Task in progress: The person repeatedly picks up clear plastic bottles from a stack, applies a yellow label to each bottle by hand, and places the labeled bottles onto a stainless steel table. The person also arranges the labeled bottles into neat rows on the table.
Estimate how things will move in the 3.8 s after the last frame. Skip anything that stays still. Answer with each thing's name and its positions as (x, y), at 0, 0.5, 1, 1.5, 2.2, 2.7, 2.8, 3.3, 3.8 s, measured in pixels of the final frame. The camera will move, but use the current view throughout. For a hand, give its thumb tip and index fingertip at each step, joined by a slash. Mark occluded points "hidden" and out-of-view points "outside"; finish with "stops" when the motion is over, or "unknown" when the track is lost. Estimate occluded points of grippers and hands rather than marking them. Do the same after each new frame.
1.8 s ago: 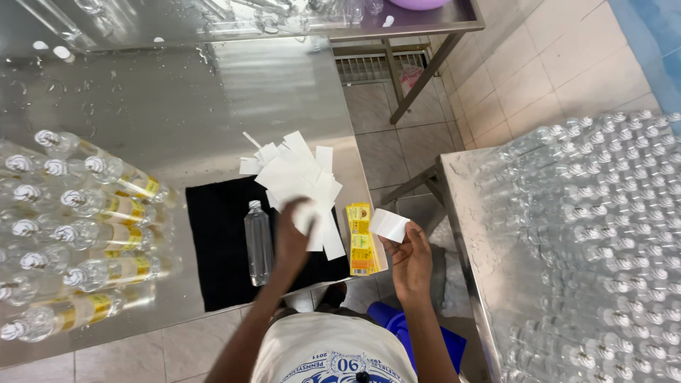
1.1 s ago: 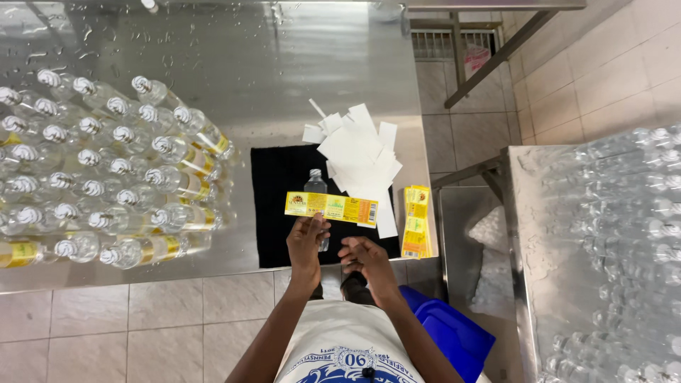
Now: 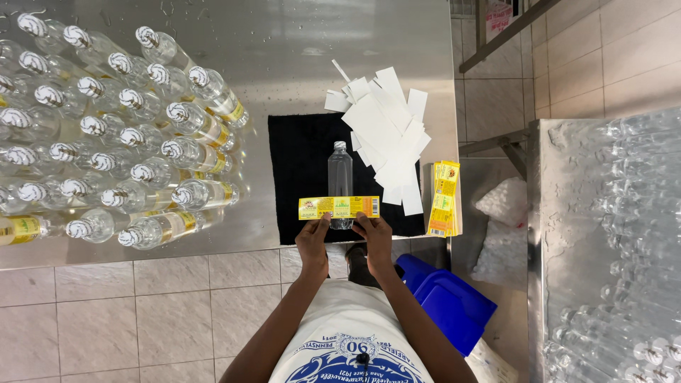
clear plastic bottle: (340, 186) (340, 186) (340, 186) (327, 179) (272, 243) (205, 232) (205, 227) (181, 215) hidden
yellow label: (338, 207) (338, 207) (343, 204) (353, 205) (303, 253) hidden hidden hidden hidden
left hand: (329, 213)/(330, 215) (329, 212)/(330, 215) (326, 214)/(294, 212) (354, 197)/(339, 190) (284, 254)/(279, 217) (230, 226)/(190, 229) (234, 225)/(185, 227) (202, 219)/(185, 230) (296, 213)/(279, 214)
right hand: (357, 212)/(357, 214) (357, 211)/(357, 214) (343, 213)/(358, 207) (340, 233)/(370, 196) (288, 276)/(287, 226) (327, 236)/(326, 215) (340, 232)/(338, 213) (380, 229)/(376, 214) (612, 246)/(620, 242)

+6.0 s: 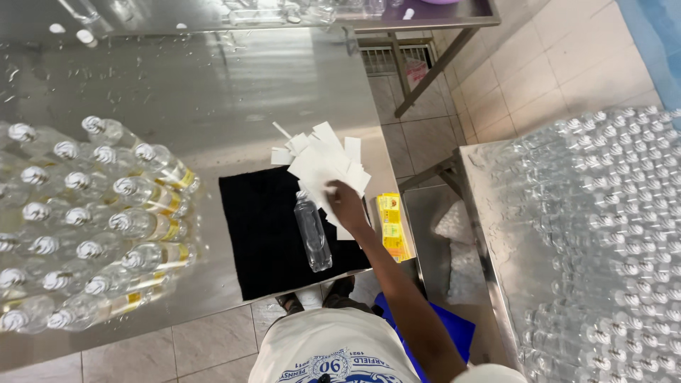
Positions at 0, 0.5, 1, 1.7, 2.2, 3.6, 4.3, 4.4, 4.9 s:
yellow label: (393, 227) (393, 227) (392, 225) (402, 232) (389, 250) (394, 248) (387, 239) (387, 239) (381, 238)
right hand: (329, 192)/(326, 183) (386, 212)/(396, 206) (393, 210)/(396, 209) (382, 246)/(389, 239) (370, 250)/(374, 231) (382, 241)/(386, 226) (377, 244)/(377, 226) (376, 245)/(375, 227) (376, 244)/(372, 231)

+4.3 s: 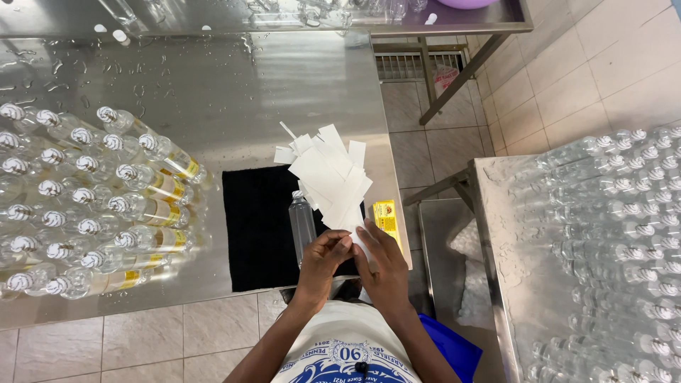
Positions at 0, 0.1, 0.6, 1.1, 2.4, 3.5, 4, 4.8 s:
yellow label: (360, 245) (358, 244) (353, 242) (344, 234) (362, 260) (384, 226) (310, 235) (309, 252)
left hand: (349, 241)/(353, 236) (348, 242)/(352, 237) (349, 242)/(354, 242) (304, 228)/(307, 226) (355, 236)/(366, 234) (376, 234)/(371, 218) (296, 239)/(298, 240) (298, 258)/(298, 262)
right hand: (357, 249)/(359, 230) (356, 250)/(355, 231) (354, 249)/(353, 235) (374, 257)/(371, 261) (366, 246)/(360, 237) (408, 231)/(408, 227) (321, 264)/(318, 258) (323, 251)/(326, 258)

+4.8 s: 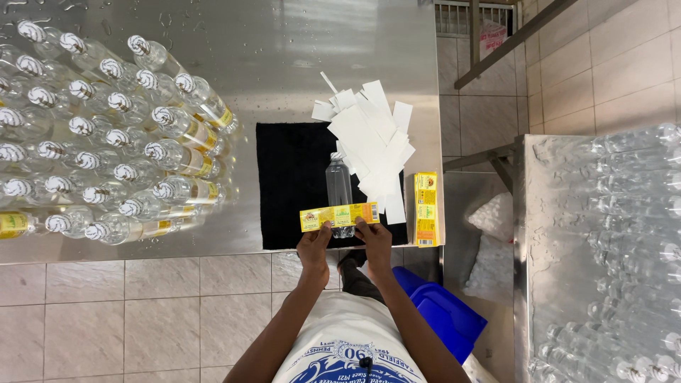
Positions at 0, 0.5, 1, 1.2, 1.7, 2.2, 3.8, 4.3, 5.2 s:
clear plastic bottle: (339, 196) (339, 196) (339, 196) (330, 179) (284, 217) (234, 253) hidden (173, 235) (173, 235)
clear plastic bottle: hidden hidden hidden hidden hidden hidden (630, 232) (429, 187) (332, 217)
yellow label: (339, 216) (341, 216) (350, 211) (353, 203) (325, 224) (274, 254) hidden (191, 231) (191, 231)
left hand: (329, 221)/(328, 225) (334, 220)/(330, 223) (332, 228)/(305, 207) (355, 215)/(319, 202) (292, 226)/(300, 196) (253, 261)/(247, 240) (229, 259)/(198, 273) (290, 230)/(268, 220) (276, 228)/(268, 214)
right hand: (356, 217)/(356, 224) (355, 217)/(356, 222) (341, 226)/(367, 210) (343, 228)/(376, 203) (324, 274)/(343, 245) (276, 273)/(277, 231) (622, 226)/(639, 232) (409, 193)/(419, 181) (330, 184)/(336, 178)

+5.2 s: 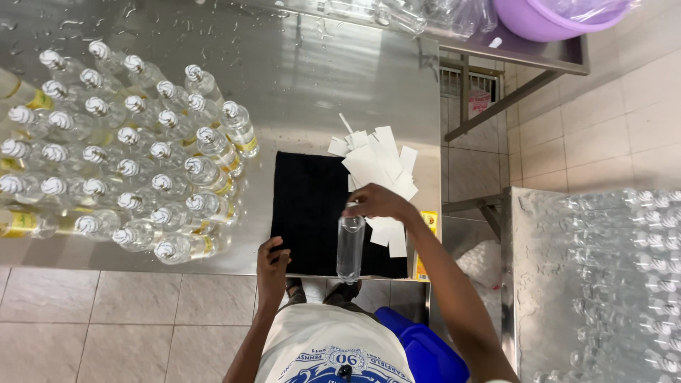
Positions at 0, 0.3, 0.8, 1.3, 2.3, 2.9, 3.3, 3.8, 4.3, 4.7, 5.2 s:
yellow label: (427, 243) (427, 243) (425, 244) (435, 243) (408, 257) (369, 271) (361, 261) (386, 247) (407, 257) (412, 263) (426, 263)
left hand: (284, 253)/(278, 239) (332, 258)/(321, 240) (347, 254)/(330, 234) (351, 242)/(338, 223) (384, 249)/(385, 246) (350, 257)/(355, 254) (355, 257)/(358, 257) (338, 238)/(341, 238) (380, 239)/(383, 236) (394, 249)/(394, 239) (424, 278)/(417, 247)
right hand: (343, 214)/(348, 210) (337, 199)/(346, 197) (421, 226)/(432, 227) (435, 225)/(438, 228) (388, 263)/(401, 246) (359, 271)/(366, 252) (359, 269)/(359, 251) (419, 266)/(411, 271) (437, 256)/(441, 241) (413, 255)/(408, 254) (418, 261)/(411, 255)

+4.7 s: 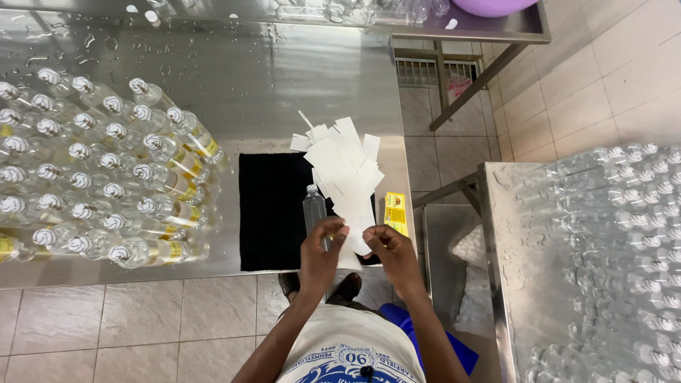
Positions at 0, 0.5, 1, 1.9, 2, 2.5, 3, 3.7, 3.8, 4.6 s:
yellow label: (355, 238) (364, 238) (374, 239) (408, 221) (425, 229) (401, 231) (333, 207) (314, 238) (315, 239) (317, 246)
white backing paper strip: hidden hidden hidden (344, 190) (337, 174) (338, 171) hidden hidden hidden hidden
left hand: (342, 229)/(343, 220) (367, 252)/(362, 223) (372, 233)/(377, 224) (315, 166)/(321, 165) (308, 148)/(314, 147) (396, 248)/(393, 232) (313, 219)/(317, 224) (306, 244)/(307, 247) (305, 246)/(307, 249) (302, 256)/(302, 257)
right hand: (366, 235)/(362, 234) (371, 239)/(366, 236) (381, 240)/(375, 233) (444, 244)/(440, 237) (456, 248)/(455, 246) (417, 232)/(417, 230) (354, 242)/(343, 239) (340, 244)/(342, 248) (338, 245)/(340, 249) (346, 248)/(346, 253)

